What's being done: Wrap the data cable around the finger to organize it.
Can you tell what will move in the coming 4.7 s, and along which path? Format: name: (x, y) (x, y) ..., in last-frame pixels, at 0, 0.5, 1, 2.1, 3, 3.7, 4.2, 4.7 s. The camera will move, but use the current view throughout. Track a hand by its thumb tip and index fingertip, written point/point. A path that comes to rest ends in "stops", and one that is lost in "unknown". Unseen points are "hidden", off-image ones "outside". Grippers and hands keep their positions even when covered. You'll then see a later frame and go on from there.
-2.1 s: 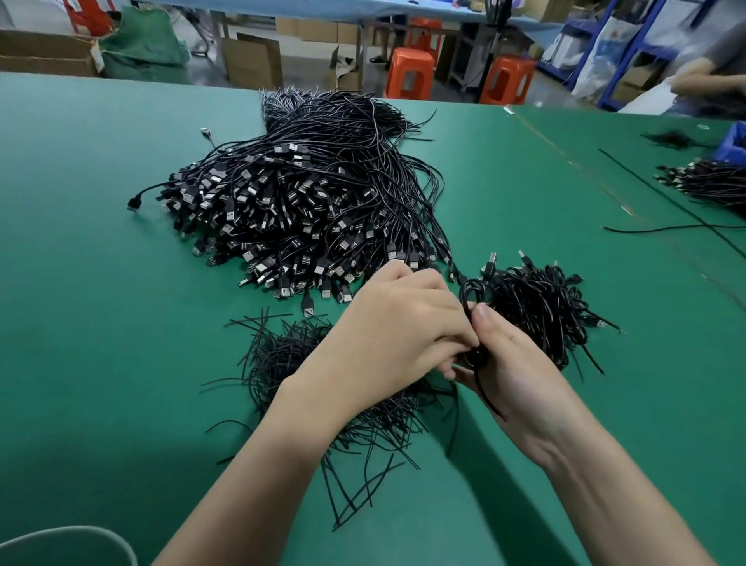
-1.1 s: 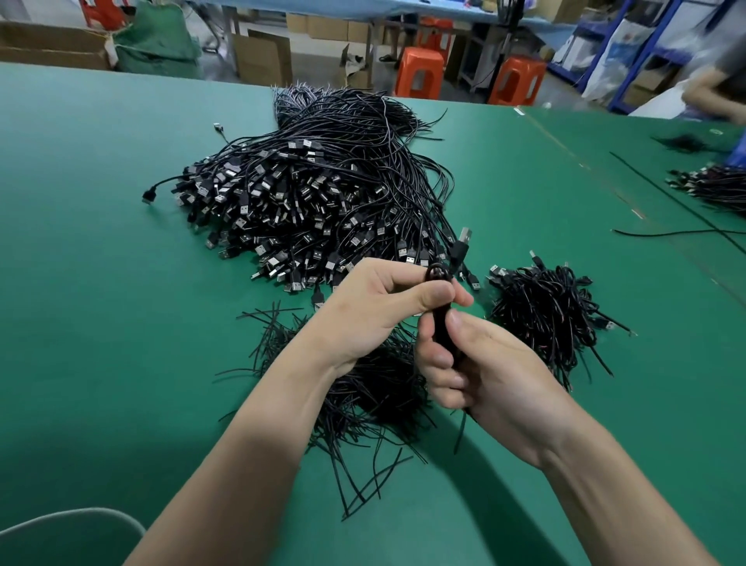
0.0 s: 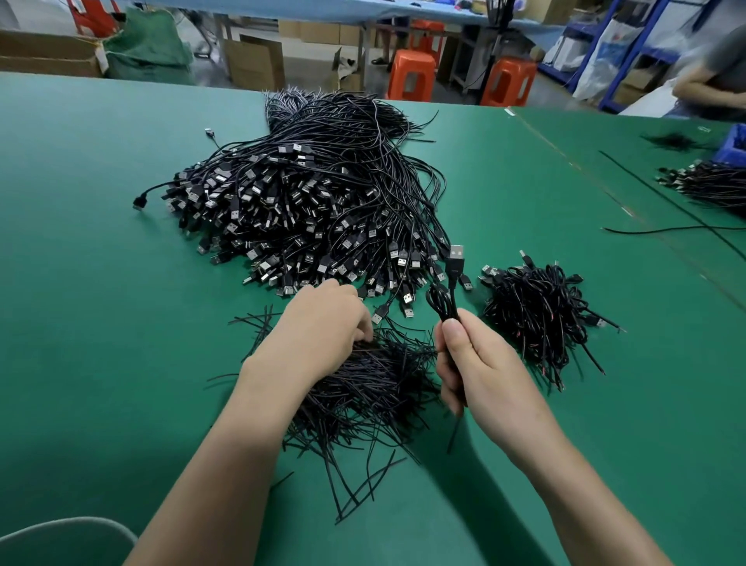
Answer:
black USB data cable: (448, 317) (445, 315) (443, 317) (454, 293) (470, 286) (466, 307) (463, 297) (475, 291)
black twist tie: hidden hidden hidden (436, 294) (484, 301) (483, 302) (480, 297) (480, 296)
left hand: (369, 327)/(374, 333) (380, 342)/(372, 340) (381, 348)/(374, 343) (423, 293)/(443, 288) (469, 292)/(477, 293) (464, 298)/(474, 325) (467, 291)/(472, 308) (474, 292)/(468, 325)
right hand: (448, 321)/(444, 355) (446, 322)/(438, 360) (443, 324)/(434, 358) (453, 299)/(435, 332) (470, 293)/(461, 333) (463, 307)/(461, 345) (463, 303)/(459, 342) (476, 300)/(470, 337)

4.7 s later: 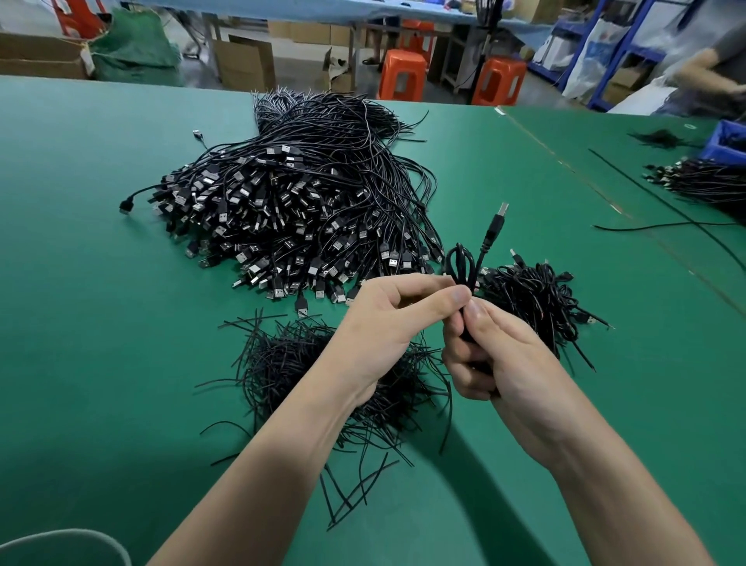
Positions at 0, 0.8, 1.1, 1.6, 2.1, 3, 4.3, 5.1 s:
black USB data cable: (464, 292) (451, 301) (453, 302) (468, 294) (461, 315) (446, 301) (444, 300) (435, 314)
left hand: (463, 293)/(457, 326) (454, 281)/(463, 302) (458, 285)/(474, 305) (460, 304)/(456, 307) (467, 294)/(468, 292) (445, 313)/(453, 282) (441, 294)/(436, 318) (423, 329)/(442, 305)
right hand: (465, 301)/(460, 338) (477, 295)/(494, 288) (479, 299)/(491, 282) (480, 282)/(483, 336) (486, 281)/(495, 334) (468, 280)/(469, 326) (458, 295)/(476, 331) (450, 303)/(459, 334)

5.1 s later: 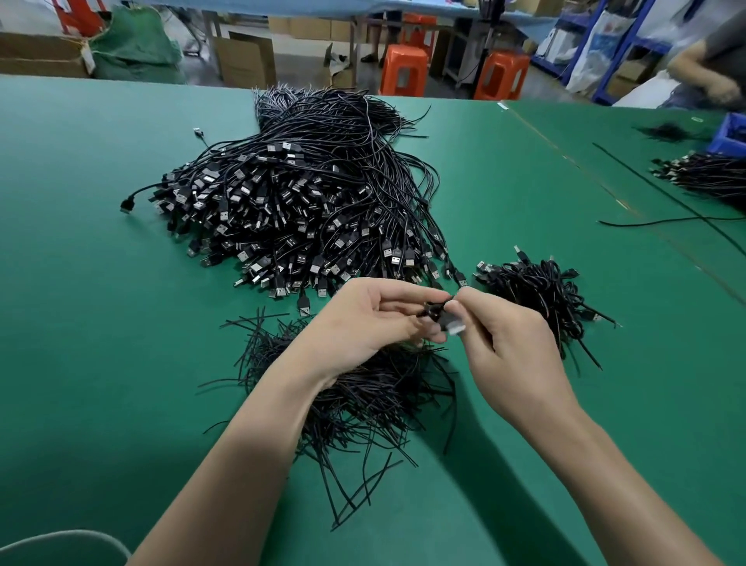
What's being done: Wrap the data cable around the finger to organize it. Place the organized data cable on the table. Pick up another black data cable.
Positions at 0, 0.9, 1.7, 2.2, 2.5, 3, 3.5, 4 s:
black USB data cable: (438, 313) (516, 276) (533, 282) (533, 282) (533, 282) hidden hidden hidden
black USB data cable: hidden hidden hidden hidden hidden (373, 224) (433, 297) (444, 304)
left hand: (426, 328)/(446, 303) (388, 263)/(389, 267) (291, 174)/(285, 161) (335, 195)/(334, 203) (349, 209)/(354, 231) (366, 260)/(351, 270) (449, 351)/(420, 356) (468, 358)/(444, 357)
right hand: (454, 302)/(463, 332) (513, 273)/(537, 295) (442, 290)/(453, 310) (434, 275)/(404, 311) (438, 270)/(397, 297) (443, 279)/(406, 305) (448, 261)/(404, 288) (444, 259)/(400, 295)

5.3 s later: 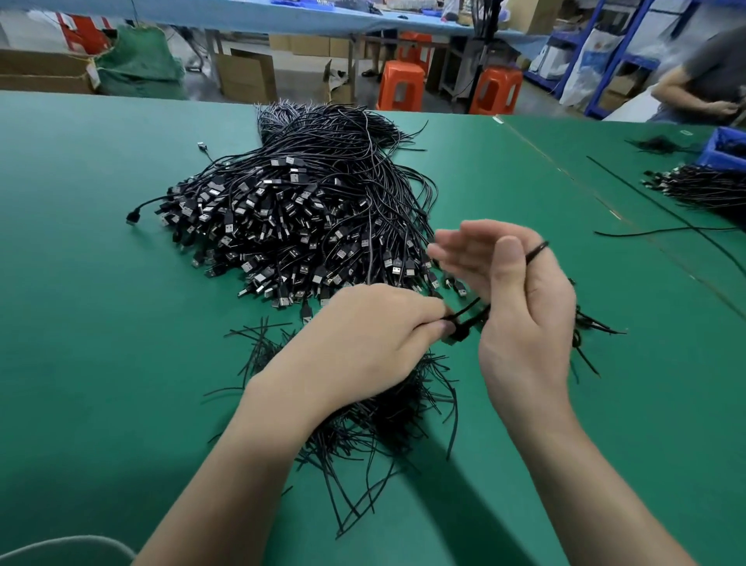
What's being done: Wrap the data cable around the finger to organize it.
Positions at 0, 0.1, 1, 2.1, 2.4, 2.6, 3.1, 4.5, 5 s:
black USB data cable: (484, 303) (499, 283) (496, 241) (453, 273) (439, 323) (436, 323) (429, 359) (415, 320) (406, 310)
left hand: (448, 318)/(425, 338) (436, 300)/(420, 323) (436, 291)/(431, 307) (431, 294)/(418, 311) (430, 297)/(409, 307) (435, 295)/(412, 297) (421, 312)/(420, 311) (416, 280)/(410, 286) (381, 237)/(375, 222)
right hand: (509, 239)/(467, 236) (530, 228)/(493, 223) (469, 239)/(438, 245) (433, 275)/(435, 315) (431, 291)/(391, 335) (417, 325)/(389, 346) (406, 333)/(385, 361) (407, 318)/(384, 349) (409, 311)/(439, 331)

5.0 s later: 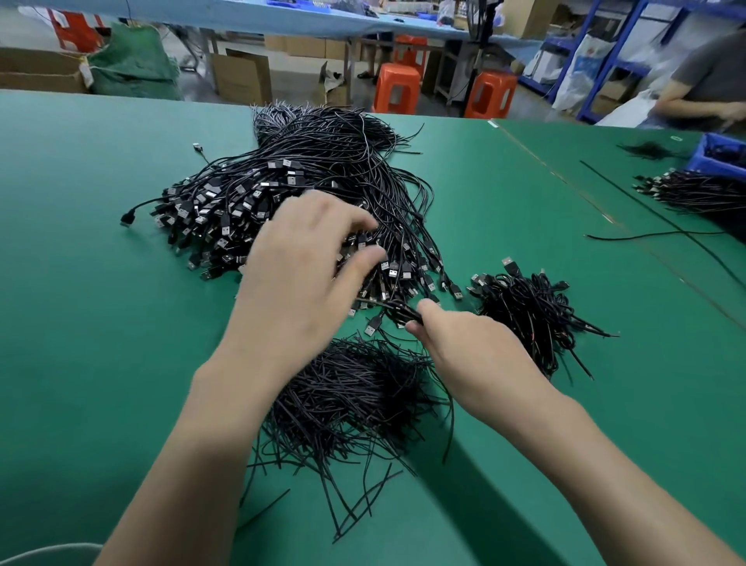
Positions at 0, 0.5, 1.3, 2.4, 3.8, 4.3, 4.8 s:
black USB data cable: (403, 313) (392, 349) (413, 307) (418, 320) (413, 298) (442, 289) (435, 298)
black twist tie: hidden hidden hidden hidden (392, 302) (426, 294) (430, 302)
left hand: (379, 241)/(374, 226) (403, 326)/(378, 361) (410, 288)/(415, 331) (418, 278)/(415, 319) (379, 299)/(400, 292) (392, 266)/(426, 288) (437, 304)/(434, 316)
right hand: (406, 315)/(436, 334) (395, 339)/(418, 339) (426, 282)/(394, 283) (408, 289)/(405, 333) (409, 313)/(410, 347) (433, 294)/(425, 330) (430, 303)/(424, 346)

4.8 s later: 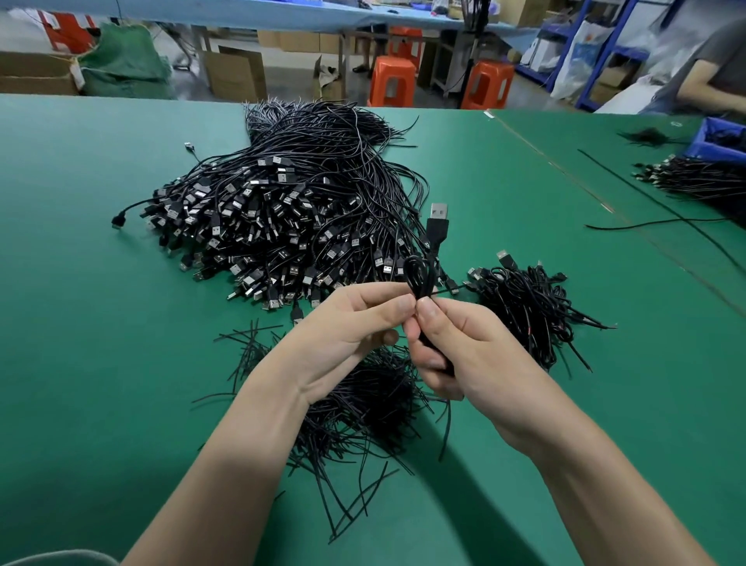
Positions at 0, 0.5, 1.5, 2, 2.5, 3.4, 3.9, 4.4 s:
black USB data cable: (424, 294) (426, 303) (418, 314) (426, 284) (432, 285) (421, 298) (432, 308) (433, 295)
black twist tie: (420, 299) (435, 305) hidden hidden hidden hidden hidden hidden
left hand: (426, 301)/(424, 313) (433, 299)/(433, 312) (429, 296)/(419, 323) (412, 279)/(435, 276) (424, 301)/(434, 267) (422, 311)/(429, 274) (419, 291)/(437, 290) (416, 304)/(439, 276)
right hand: (420, 299)/(413, 344) (416, 313)/(423, 353) (428, 290)/(431, 298) (451, 274)/(452, 281) (443, 278)/(444, 288) (441, 275)/(441, 291) (436, 285)/(431, 299) (434, 300)/(434, 295)

